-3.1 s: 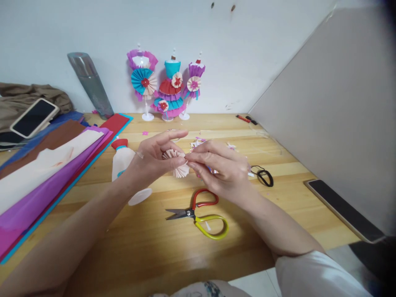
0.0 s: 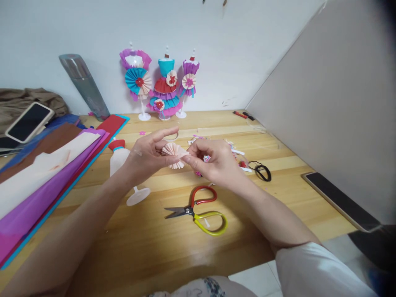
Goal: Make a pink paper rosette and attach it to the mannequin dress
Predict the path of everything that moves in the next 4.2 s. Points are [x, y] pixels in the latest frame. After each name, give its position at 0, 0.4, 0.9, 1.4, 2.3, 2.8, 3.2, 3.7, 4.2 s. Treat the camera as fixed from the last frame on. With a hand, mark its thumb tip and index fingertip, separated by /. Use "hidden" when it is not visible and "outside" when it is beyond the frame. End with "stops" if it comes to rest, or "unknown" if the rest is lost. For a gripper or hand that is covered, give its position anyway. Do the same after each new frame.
pale pink paper rosette: [174, 155] [174, 153] [175, 147] [178, 151] [177, 154] [180, 145] [177, 151] [176, 150] [176, 159]
left hand: [182, 158]/[179, 130] [178, 160]/[180, 130] [180, 158]/[177, 132] [183, 162]/[180, 131] [180, 152]/[174, 132] [178, 147]/[173, 129] [177, 157]/[174, 130] [181, 153]/[173, 130] [179, 158]/[178, 132]
right hand: [181, 157]/[191, 164] [182, 153]/[190, 159] [179, 154]/[188, 157] [179, 154]/[183, 152] [178, 154]/[187, 155] [178, 151]/[187, 153] [178, 154]/[180, 151] [174, 152]/[184, 150] [177, 158]/[183, 155]

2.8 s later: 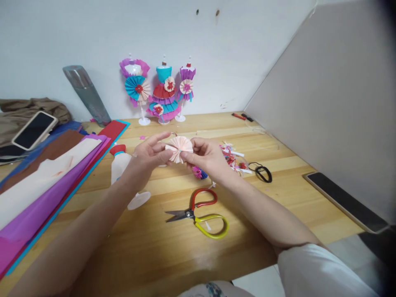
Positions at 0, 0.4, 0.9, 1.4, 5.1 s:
pale pink paper rosette: [179, 148] [176, 155] [175, 154] [175, 162] hidden
left hand: [177, 151]/[172, 133] [176, 161]/[173, 134] [179, 156]/[171, 134] [179, 161]/[177, 135] [185, 168]/[184, 169]
right hand: [176, 155]/[186, 157] [177, 158]/[179, 155] [173, 156]/[182, 153] [176, 161]/[182, 158] [170, 177]/[165, 183]

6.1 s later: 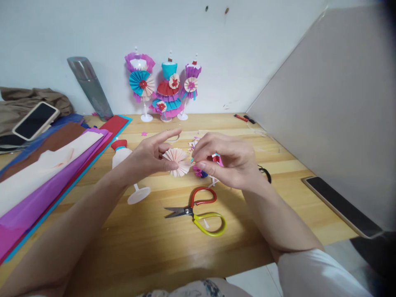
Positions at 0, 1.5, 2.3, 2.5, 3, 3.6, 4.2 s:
pale pink paper rosette: hidden [176, 157] [176, 159] [178, 160] [178, 161] [176, 162] [173, 165]
right hand: [195, 161]/[199, 170] [191, 157]/[192, 169] [190, 160]/[190, 169] [194, 156]/[195, 166] [190, 160]/[188, 168] [189, 162]/[188, 170] [185, 167]/[185, 171]

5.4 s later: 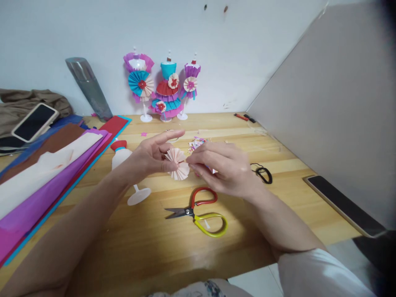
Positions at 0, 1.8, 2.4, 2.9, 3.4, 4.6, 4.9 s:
pale pink paper rosette: [178, 164] [180, 169] [179, 161] [175, 159] [177, 156] [177, 146] [176, 147]
right hand: [192, 162]/[190, 169] [194, 162]/[198, 172] [197, 163]/[192, 170] [187, 165]/[182, 165] [190, 154]/[187, 163] [187, 149]/[182, 153] [186, 150]/[182, 152]

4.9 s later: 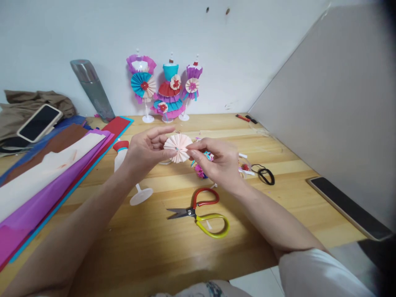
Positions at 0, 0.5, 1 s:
left hand: [181, 154]/[176, 129] [186, 158]/[181, 150] [187, 157]/[180, 135]
right hand: [189, 150]/[184, 153] [185, 157]/[187, 147] [180, 156]/[186, 158]

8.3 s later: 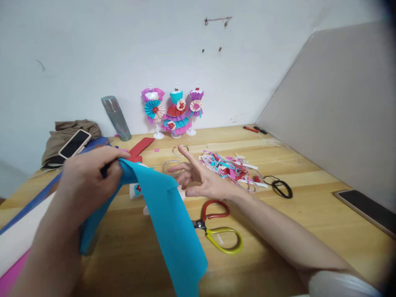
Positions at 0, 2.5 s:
turquoise crepe paper sheet: [152, 188] [45, 208]
right hand: [181, 198]/[176, 146] [181, 183]/[170, 164]

